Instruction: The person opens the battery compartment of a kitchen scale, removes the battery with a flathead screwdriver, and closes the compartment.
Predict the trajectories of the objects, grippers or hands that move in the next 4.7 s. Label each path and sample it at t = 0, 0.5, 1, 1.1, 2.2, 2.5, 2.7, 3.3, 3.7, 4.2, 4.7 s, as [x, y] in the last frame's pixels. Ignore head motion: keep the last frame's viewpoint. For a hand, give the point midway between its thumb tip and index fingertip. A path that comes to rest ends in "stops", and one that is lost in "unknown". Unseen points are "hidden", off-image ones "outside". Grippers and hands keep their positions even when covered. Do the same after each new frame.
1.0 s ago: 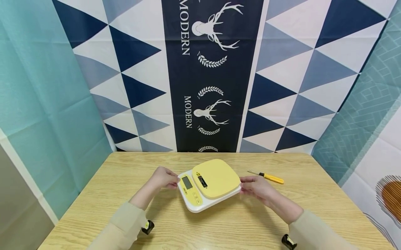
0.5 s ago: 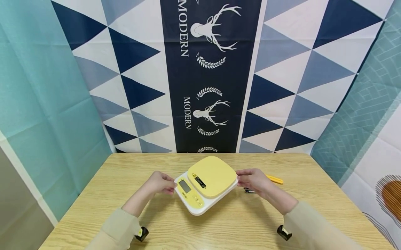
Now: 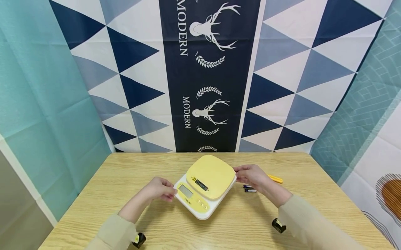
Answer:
yellow and white kitchen scale: [206, 187] [205, 189] [206, 192] [207, 192] [209, 195] stops
left hand: [182, 192] [185, 202] [187, 210] [187, 212] [194, 219] [195, 221] [194, 222] [193, 222] [193, 222] [193, 222] [192, 219]
right hand: [241, 172] [239, 170] [235, 170] [234, 170] [231, 171] [230, 171] [229, 172] [229, 173] [229, 173] [229, 174] [232, 172]

